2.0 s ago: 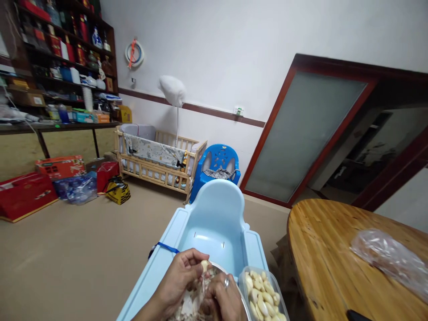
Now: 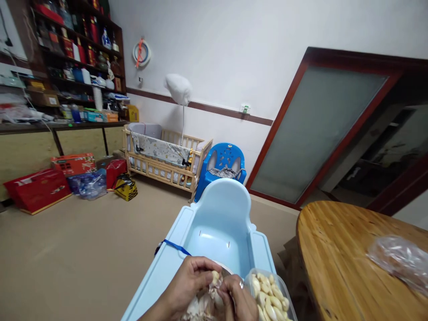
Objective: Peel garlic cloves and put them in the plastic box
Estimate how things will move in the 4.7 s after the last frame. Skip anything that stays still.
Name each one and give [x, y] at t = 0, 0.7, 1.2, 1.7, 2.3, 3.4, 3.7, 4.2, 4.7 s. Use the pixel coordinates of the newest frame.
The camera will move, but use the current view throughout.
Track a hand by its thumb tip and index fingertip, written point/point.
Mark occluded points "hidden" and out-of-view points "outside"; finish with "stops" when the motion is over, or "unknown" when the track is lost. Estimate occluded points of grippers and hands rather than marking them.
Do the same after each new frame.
pale garlic clove: [215, 277] [212, 271] [206, 259] [211, 272] [214, 278] [215, 283] [215, 284] [212, 274] [215, 276]
left hand: [220, 275]/[222, 271] [216, 267]/[216, 261] [207, 255]/[212, 249] [218, 276]/[219, 262] [220, 278]/[219, 271] [218, 300]/[217, 273] [218, 301]/[221, 269] [216, 289]/[217, 258] [217, 283]/[218, 258]
right hand: [226, 288]/[217, 295] [218, 295]/[214, 307] [212, 297]/[205, 299] [218, 291]/[213, 285] [220, 288]/[215, 299] [225, 286]/[221, 293] [226, 287]/[223, 299] [222, 292]/[216, 300] [226, 285]/[219, 282]

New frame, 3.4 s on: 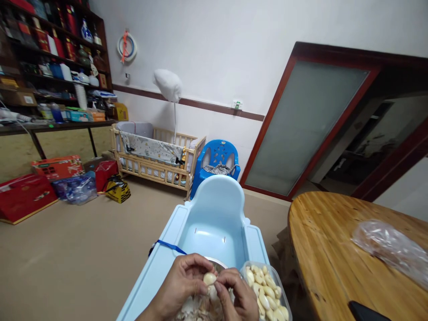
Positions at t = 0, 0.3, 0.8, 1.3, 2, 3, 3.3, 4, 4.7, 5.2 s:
pale garlic clove: [209, 279] [209, 280] [206, 271] [209, 272] [210, 278] [208, 279] [207, 269] [209, 274] [206, 271] [207, 275]
left hand: [213, 296]/[211, 269] [212, 296]/[215, 265] [211, 285]/[211, 254] [211, 279]/[212, 254] [210, 296]/[212, 259] [208, 296]/[211, 260] [211, 278]/[211, 256] [211, 285]/[212, 259] [206, 260]/[212, 266] [210, 265]/[209, 272]
right hand: [219, 281]/[216, 288] [220, 282]/[218, 294] [216, 287]/[211, 295] [220, 280]/[213, 278] [218, 281]/[213, 285] [217, 282]/[214, 292] [214, 287]/[211, 298] [216, 285]/[214, 297] [214, 284]/[209, 282] [215, 282]/[210, 285]

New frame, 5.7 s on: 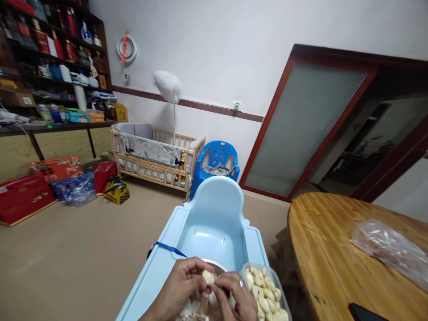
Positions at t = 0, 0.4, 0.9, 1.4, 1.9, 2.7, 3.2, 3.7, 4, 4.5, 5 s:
left hand: [212, 280]/[213, 273] [209, 288]/[209, 275] [212, 280]/[207, 275] [212, 278]/[206, 269] [210, 295]/[205, 278] [209, 286]/[209, 282] [209, 287]/[211, 284] [203, 289]/[212, 275] [206, 288]/[212, 283] [207, 289]/[210, 286] [202, 285]/[217, 277]
right hand: [218, 282]/[213, 287] [217, 282]/[213, 289] [213, 286]/[212, 297] [215, 283]/[209, 286] [218, 281]/[212, 286] [216, 281]/[212, 289] [216, 282]/[212, 286] [217, 281]/[213, 288] [217, 281]/[212, 287] [218, 285]/[211, 288] [212, 282]/[211, 269]

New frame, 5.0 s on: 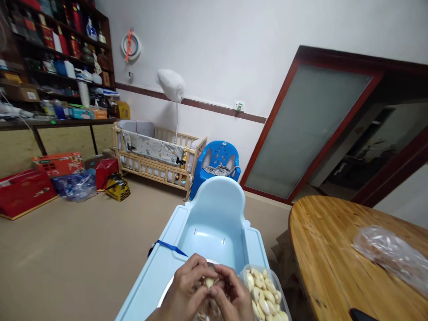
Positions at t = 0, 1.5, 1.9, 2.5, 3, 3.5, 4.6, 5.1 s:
pale garlic clove: [209, 283] [213, 282] [212, 285] [212, 285] [213, 288] [217, 280] [218, 280] [215, 282]
left hand: [204, 285]/[219, 278] [204, 278]/[216, 266] [204, 278]/[216, 267] [204, 278]/[213, 262] [205, 280]/[217, 263] [207, 281]/[220, 267] [207, 285]/[218, 267] [204, 279]/[216, 268]
right hand: [214, 282]/[212, 269] [215, 289]/[209, 271] [214, 294]/[209, 275] [214, 296]/[210, 277] [214, 300]/[212, 283] [222, 285]/[214, 269] [220, 287]/[218, 274] [218, 285]/[212, 270]

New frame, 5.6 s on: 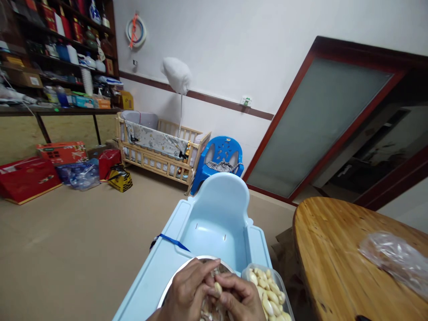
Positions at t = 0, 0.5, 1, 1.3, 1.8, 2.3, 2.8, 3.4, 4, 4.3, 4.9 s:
pale garlic clove: [218, 287] [236, 272] hidden hidden hidden hidden hidden hidden hidden hidden hidden
left hand: [204, 278]/[221, 261] [208, 281]/[217, 260] [208, 277]/[214, 261] [208, 277]/[214, 261] [214, 272]/[221, 260] outside/[246, 316] outside outside [194, 309]/[207, 286] [201, 305]/[206, 317] [204, 301]/[212, 298]
right hand: [220, 294]/[218, 279] [241, 276]/[236, 260] [275, 299]/[273, 287] [290, 319]/[285, 307] outside outside outside [219, 311]/[210, 308] [218, 318]/[205, 312] [223, 310]/[211, 310] [226, 317]/[215, 316]

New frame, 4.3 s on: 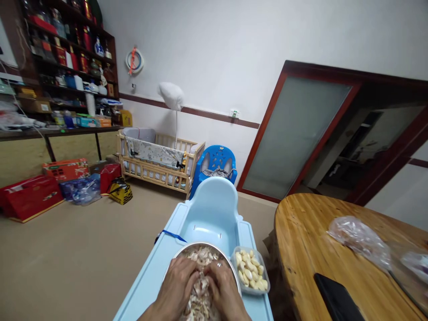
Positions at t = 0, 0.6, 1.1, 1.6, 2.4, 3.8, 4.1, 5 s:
unpeeled garlic clove: hidden hidden hidden hidden hidden [207, 261] [209, 265] [217, 273]
left hand: [196, 270]/[200, 278] [198, 266]/[204, 265] [199, 262]/[204, 260] [200, 264]/[205, 262] [205, 262]/[210, 257] [207, 255]/[213, 260] [207, 254]/[212, 267] [211, 274]/[221, 265]

